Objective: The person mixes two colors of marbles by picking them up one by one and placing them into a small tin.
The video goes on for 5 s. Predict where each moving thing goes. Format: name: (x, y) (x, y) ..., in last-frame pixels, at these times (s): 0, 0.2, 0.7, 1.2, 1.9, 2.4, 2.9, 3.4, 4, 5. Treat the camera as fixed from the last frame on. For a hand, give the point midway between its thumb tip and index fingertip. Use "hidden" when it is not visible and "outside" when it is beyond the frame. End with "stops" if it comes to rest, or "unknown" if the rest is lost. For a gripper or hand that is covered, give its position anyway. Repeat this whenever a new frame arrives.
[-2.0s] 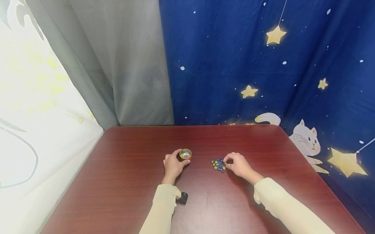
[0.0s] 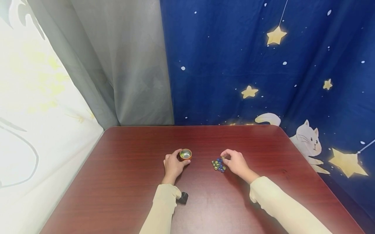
yellow-green glass marble: (223, 159) (222, 158) (218, 157) (212, 156) (205, 157) (201, 156) (196, 155) (193, 154) (189, 155) hidden
right hand: (219, 159) (219, 158) (215, 157) (208, 156) (201, 157) (197, 157) (192, 156) (188, 155) (185, 157) (185, 157)

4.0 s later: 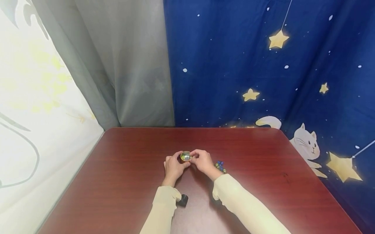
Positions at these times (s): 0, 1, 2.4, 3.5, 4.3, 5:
right hand: (187, 159) (186, 158) (192, 159) (199, 158) (208, 156) (217, 159)

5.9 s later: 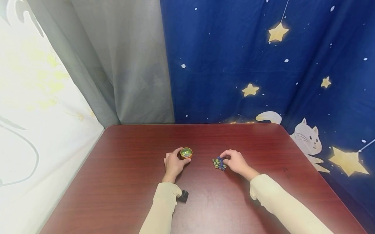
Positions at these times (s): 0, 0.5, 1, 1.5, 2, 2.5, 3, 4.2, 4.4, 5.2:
blue glass marble: (223, 159) (223, 158) (223, 159) (223, 159) (224, 158) (223, 157) (221, 155) (210, 154) (207, 154) (199, 154)
right hand: (219, 160) (219, 160) (219, 160) (220, 160) (221, 159) (220, 157) (217, 156) (205, 154) (203, 154) (195, 155)

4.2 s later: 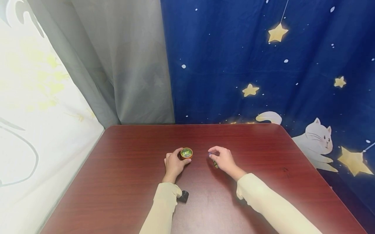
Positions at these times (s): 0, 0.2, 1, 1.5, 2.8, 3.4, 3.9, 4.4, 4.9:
blue glass marble: (210, 154) (207, 154) (200, 154) (196, 154) (191, 154) (186, 155) hidden hidden hidden
right hand: (206, 154) (203, 154) (195, 155) (192, 155) (186, 154) (185, 155) (187, 155) (187, 157) (189, 158)

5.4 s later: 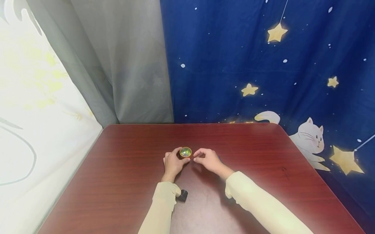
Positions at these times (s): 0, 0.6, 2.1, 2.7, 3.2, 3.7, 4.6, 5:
right hand: (190, 159) (197, 158) (211, 158) (218, 160) (221, 165) (222, 167) stops

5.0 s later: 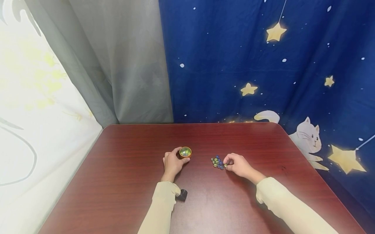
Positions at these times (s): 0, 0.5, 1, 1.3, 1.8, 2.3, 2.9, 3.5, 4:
yellow-green glass marble: (226, 165) (225, 164) (224, 162) (223, 160) (221, 158) (217, 158) (211, 158) (206, 156) (204, 157)
right hand: (223, 167) (222, 165) (222, 163) (220, 161) (217, 159) (213, 159) (208, 158) (202, 157) (200, 158)

